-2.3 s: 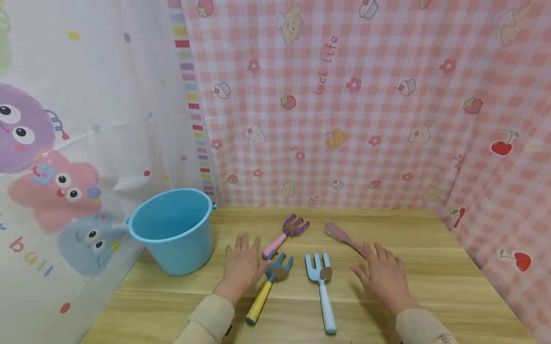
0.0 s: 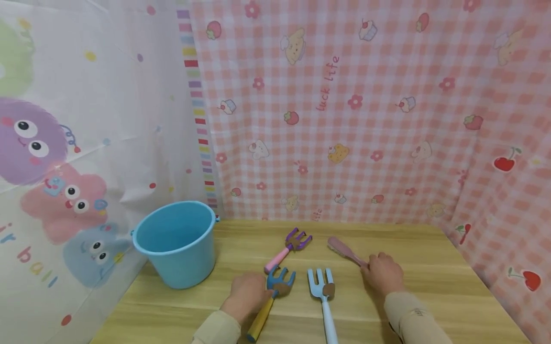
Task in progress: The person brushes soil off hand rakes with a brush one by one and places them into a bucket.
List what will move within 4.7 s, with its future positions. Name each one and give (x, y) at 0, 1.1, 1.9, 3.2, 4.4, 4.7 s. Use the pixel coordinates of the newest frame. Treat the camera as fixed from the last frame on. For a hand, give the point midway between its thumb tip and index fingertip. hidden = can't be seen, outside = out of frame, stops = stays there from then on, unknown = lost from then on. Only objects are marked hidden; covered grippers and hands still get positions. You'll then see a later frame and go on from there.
blue hand rake with yellow handle: (271, 298) (271, 299) (272, 299) (268, 295) (267, 286) (269, 284)
pink brush: (351, 255) (352, 256) (357, 257) (363, 255) (347, 254) (336, 258)
left hand: (266, 287) (270, 297) (269, 301) (261, 298) (262, 289) (265, 287)
right hand: (361, 264) (353, 261) (358, 264) (362, 262) (343, 255) (335, 261)

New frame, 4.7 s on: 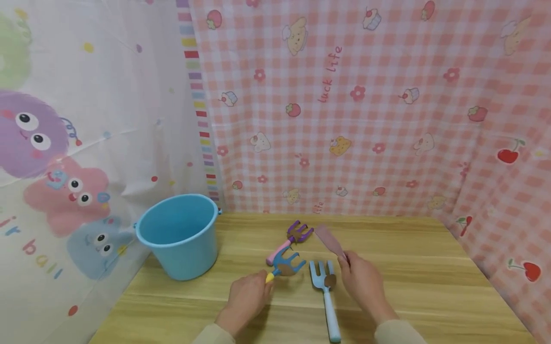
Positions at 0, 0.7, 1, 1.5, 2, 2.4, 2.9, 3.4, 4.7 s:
blue hand rake with yellow handle: (271, 276) (271, 282) (272, 282) (278, 283) stops
pink brush: (337, 250) (315, 266) (311, 269) (306, 277) (306, 276) (303, 275) (305, 276) (310, 268) (311, 270)
left hand: (267, 279) (267, 284) (269, 284) (274, 285) (273, 288) stops
right hand: (336, 254) (314, 264) (310, 267) (305, 276) (303, 272) (301, 272) (302, 273) (304, 265) (309, 267)

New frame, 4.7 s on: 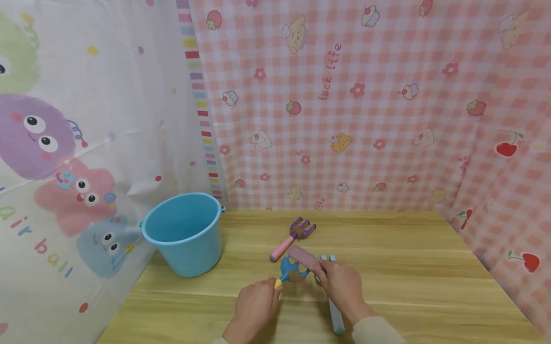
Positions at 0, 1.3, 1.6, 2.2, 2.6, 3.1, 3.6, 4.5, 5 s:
pink brush: (314, 266) (321, 264) (326, 262) (312, 270) (305, 279) (309, 274) (308, 273) (310, 273) (316, 271)
right hand: (311, 262) (317, 263) (320, 262) (309, 268) (302, 274) (306, 273) (306, 271) (307, 271) (313, 269)

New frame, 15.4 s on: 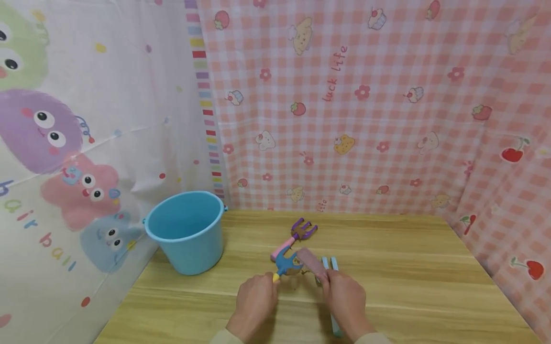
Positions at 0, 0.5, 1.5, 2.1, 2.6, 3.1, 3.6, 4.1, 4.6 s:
pink brush: (320, 270) (317, 272) (323, 267) (309, 275) (305, 276) (311, 276) (313, 274) (308, 267) (314, 272)
right hand: (318, 274) (317, 274) (320, 273) (310, 282) (306, 278) (312, 280) (313, 278) (309, 271) (314, 274)

